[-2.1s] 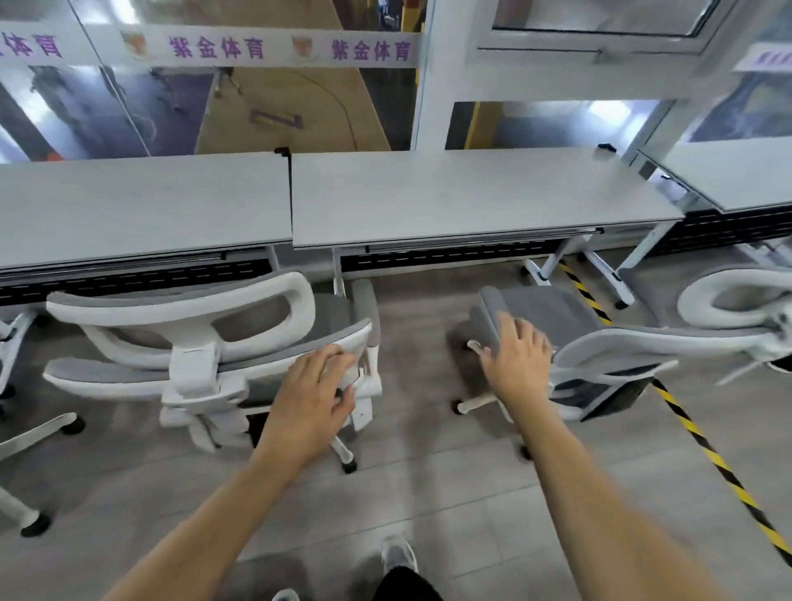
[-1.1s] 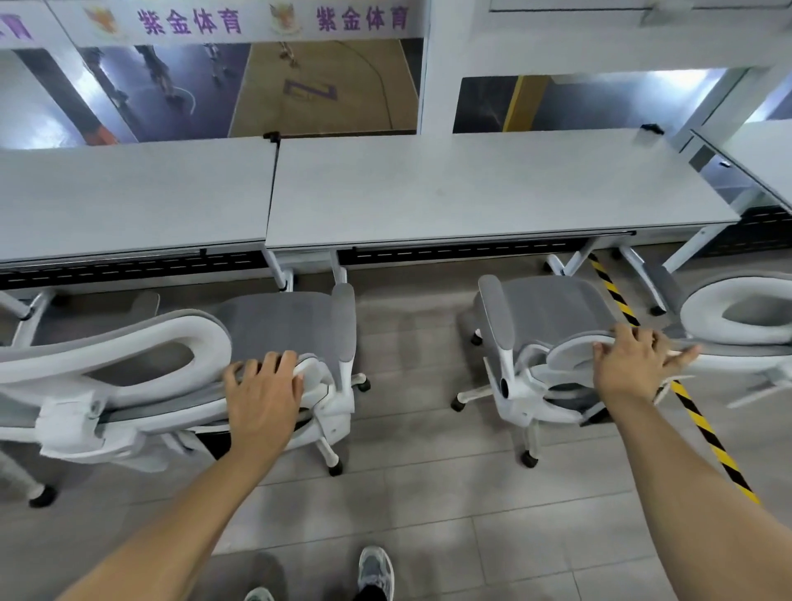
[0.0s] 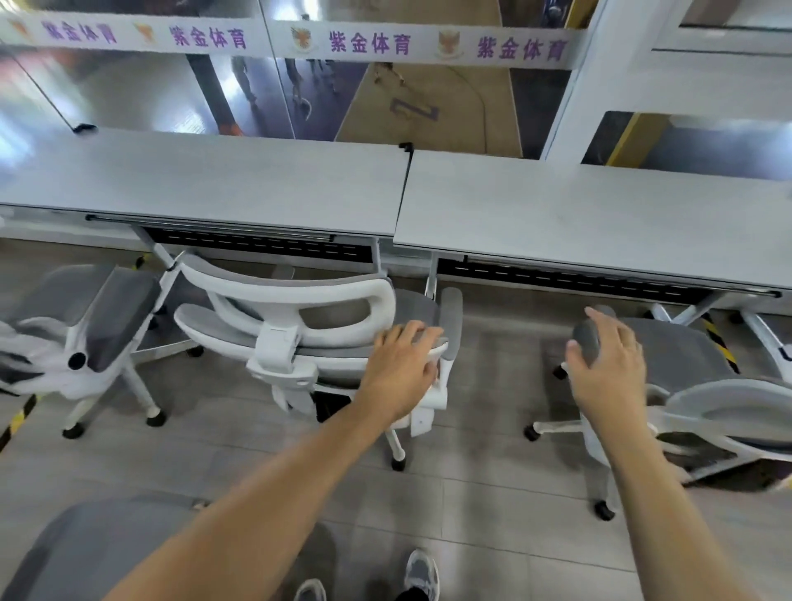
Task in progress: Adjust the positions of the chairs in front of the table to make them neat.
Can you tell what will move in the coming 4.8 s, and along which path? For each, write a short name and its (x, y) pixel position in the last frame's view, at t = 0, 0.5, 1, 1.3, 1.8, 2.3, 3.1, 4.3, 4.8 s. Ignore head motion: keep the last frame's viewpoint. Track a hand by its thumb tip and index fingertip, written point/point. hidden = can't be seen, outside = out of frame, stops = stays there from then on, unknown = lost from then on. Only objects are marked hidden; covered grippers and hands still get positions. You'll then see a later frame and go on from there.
white and grey office chair: (74, 341) (74, 341) (74, 341) (74, 341) (74, 341) (74, 341) outside (23, 298) (17, 294)
left hand: (424, 359)/(432, 330) (152, 345)/(153, 314) outside outside outside outside outside outside outside
right hand: (565, 341)/(581, 309) (227, 283)/(231, 245) (34, 238)/(24, 211) outside outside outside outside outside outside

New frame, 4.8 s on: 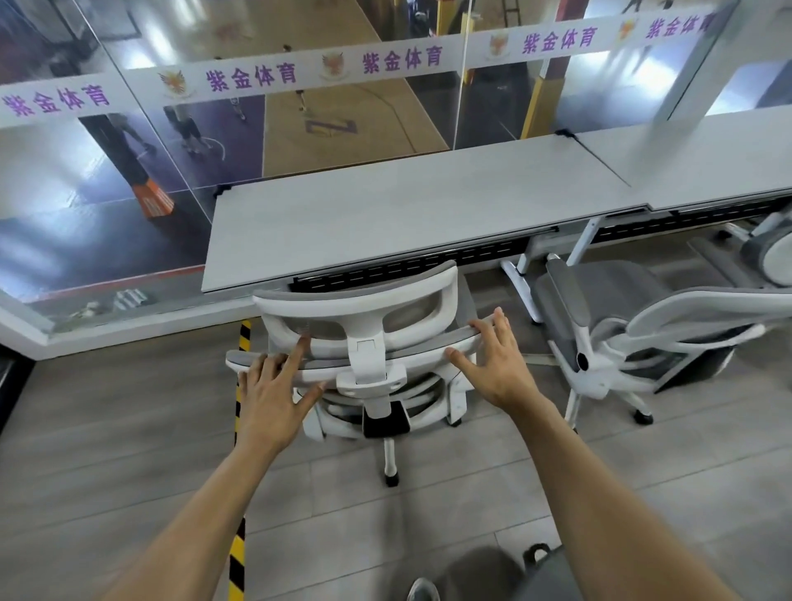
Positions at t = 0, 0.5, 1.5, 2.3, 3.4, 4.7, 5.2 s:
white and grey office chair: (551, 580) (551, 580) (551, 580) outside outside outside outside
left hand: (323, 378)/(301, 334) (311, 448)/(311, 410) unknown
right hand: (448, 350)/(469, 324) (480, 427)/(496, 390) unknown

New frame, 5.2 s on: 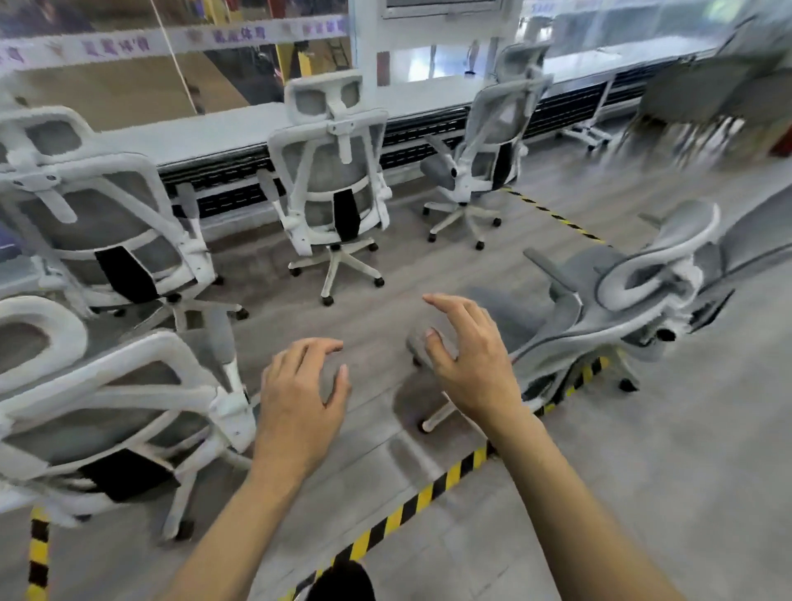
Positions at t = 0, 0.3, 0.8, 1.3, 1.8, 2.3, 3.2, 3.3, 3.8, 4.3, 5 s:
white and grey office chair: (569, 328) (569, 328) (599, 302) (590, 286) (500, 271) (441, 241) (374, 300) stops
white and grey office chair: (705, 266) (705, 266) (705, 266) (705, 266) (705, 266) (705, 266) (705, 266) (705, 266) (705, 266) outside (777, 217)
left hand: (356, 366)/(356, 347) (548, 336)/(543, 325) (661, 325)/(640, 317) (604, 305)/(595, 300) (487, 262)/(458, 263) (420, 226)/(393, 229) (487, 209)/(480, 205) (515, 202)/(508, 201) (728, 198)/(719, 200) outside outside
right hand: (445, 329)/(441, 297) (613, 291)/(611, 264) (727, 265)/(715, 249) (660, 252)/(648, 246) (557, 235)/(551, 228) (489, 204)/(489, 200) (531, 188)/(525, 178) (556, 186)/(550, 175) (779, 186)/(774, 174) outside outside

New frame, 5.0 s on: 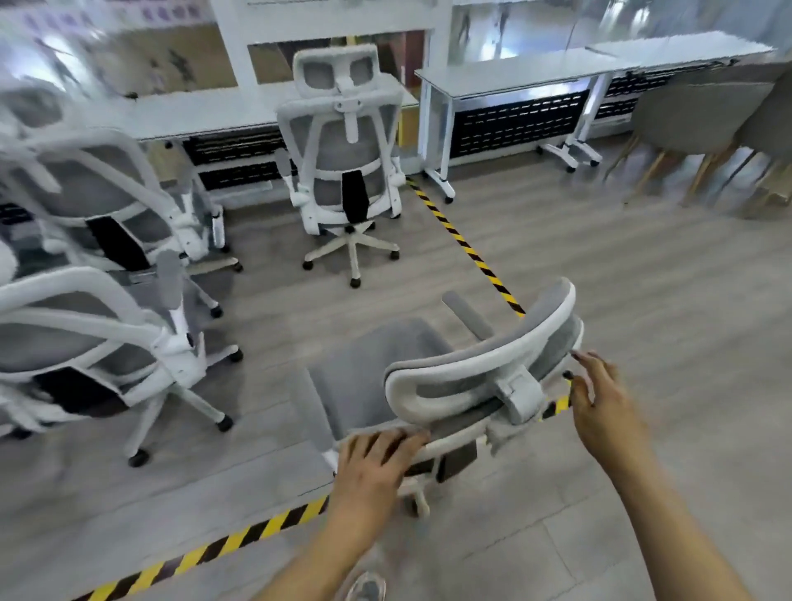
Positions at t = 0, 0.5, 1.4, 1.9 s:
white and grey office chair: (445, 390) (441, 341) (426, 210) (427, 207)
left hand: (394, 484)/(418, 436) (375, 359)/(362, 351) (383, 218)/(372, 216) (383, 215)/(370, 211)
right hand: (569, 380)/(565, 359) (495, 342)/(501, 318) (464, 201)/(468, 197) (463, 198)/(467, 193)

